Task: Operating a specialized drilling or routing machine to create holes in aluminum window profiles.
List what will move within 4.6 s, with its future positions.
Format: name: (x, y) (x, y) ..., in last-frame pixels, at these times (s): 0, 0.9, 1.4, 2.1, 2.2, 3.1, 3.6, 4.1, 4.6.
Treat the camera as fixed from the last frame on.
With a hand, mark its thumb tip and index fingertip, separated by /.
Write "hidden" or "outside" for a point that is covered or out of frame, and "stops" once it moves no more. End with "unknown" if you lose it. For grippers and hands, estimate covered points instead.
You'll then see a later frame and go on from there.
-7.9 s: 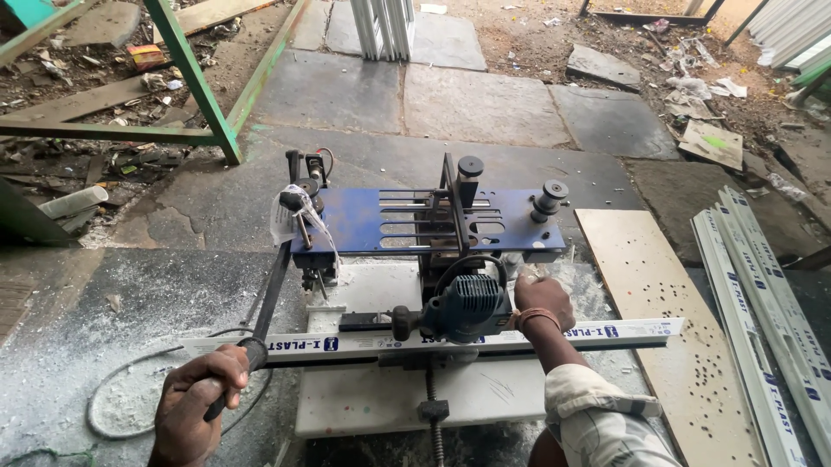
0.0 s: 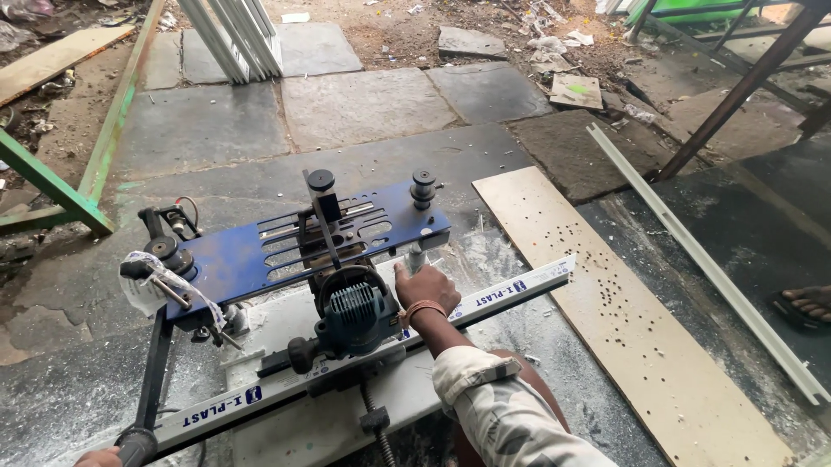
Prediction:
left hand: (48, 433)/(51, 420) (123, 459)/outside outside outside/(100, 466) outside outside/(103, 465) outside outside (121, 457)/(118, 461)
right hand: (397, 267)/(418, 281) (391, 269)/(414, 284) (387, 270)/(413, 285) (384, 270)/(412, 286) (383, 270)/(412, 286) (381, 271)/(411, 285) (379, 273)/(410, 287) stops

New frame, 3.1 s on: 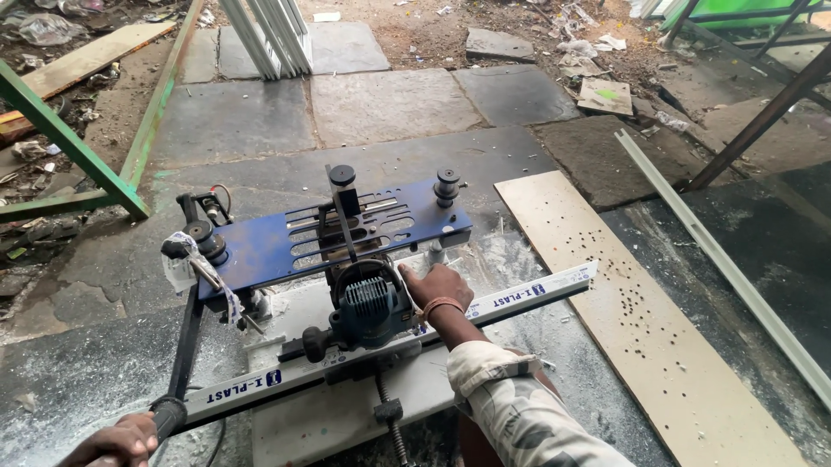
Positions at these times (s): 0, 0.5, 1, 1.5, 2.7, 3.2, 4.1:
left hand: (112, 448)/(134, 437) (114, 450)/(137, 444) (115, 448)/(136, 441) (150, 432)/(147, 436) (108, 453)/(129, 439) (109, 455)/(131, 444) (115, 466)/(133, 455)
right hand: (400, 266)/(429, 283) (398, 268)/(428, 284) (396, 268)/(427, 285) (393, 268)/(425, 287) (408, 272)/(426, 283) (413, 274)/(421, 276) (396, 276)/(389, 258)

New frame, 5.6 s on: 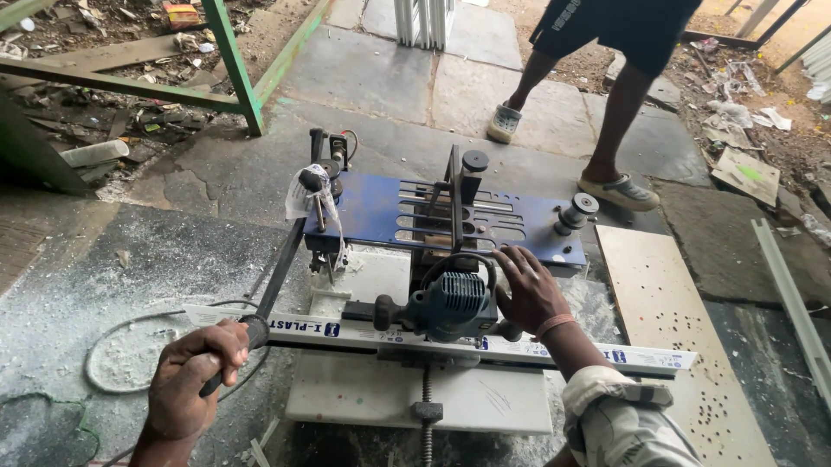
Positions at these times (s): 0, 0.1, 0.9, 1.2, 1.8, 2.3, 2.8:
right hand: (498, 285)/(496, 250) (498, 285)/(496, 250) (495, 283)/(499, 249) (495, 284)/(500, 250) (495, 285)/(500, 252) (500, 279)/(498, 253) (511, 275)/(540, 244)

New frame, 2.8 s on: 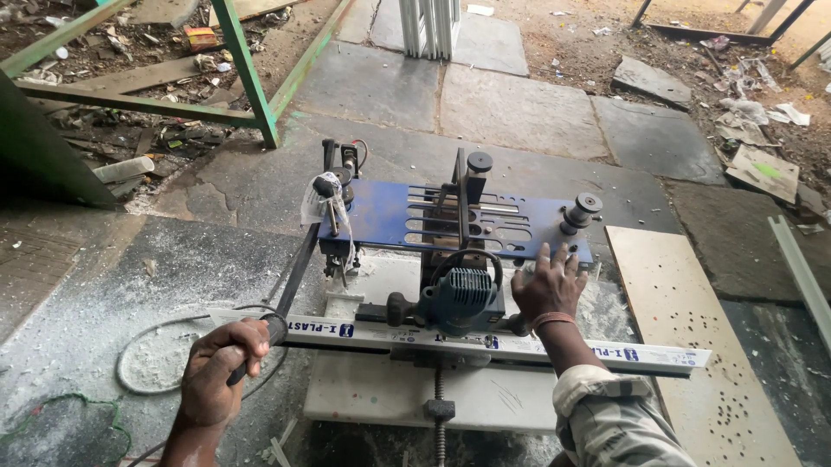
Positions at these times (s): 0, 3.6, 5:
right hand: (519, 272)/(546, 241) (553, 270)/(583, 257) (536, 267)/(559, 251)

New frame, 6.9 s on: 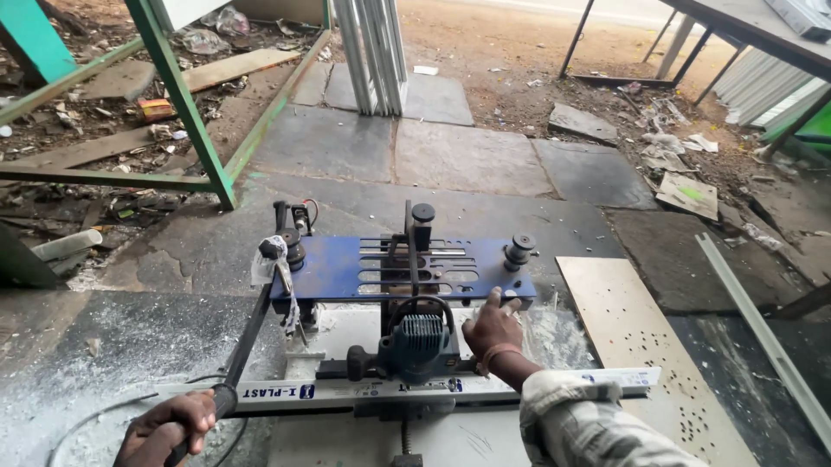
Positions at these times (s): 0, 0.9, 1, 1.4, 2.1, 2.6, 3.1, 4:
left hand: (180, 428)/(195, 421) (162, 436)/(184, 430) (161, 436)/(182, 430) (160, 437)/(184, 429) (164, 437)/(190, 427) (154, 435)/(181, 427) stops

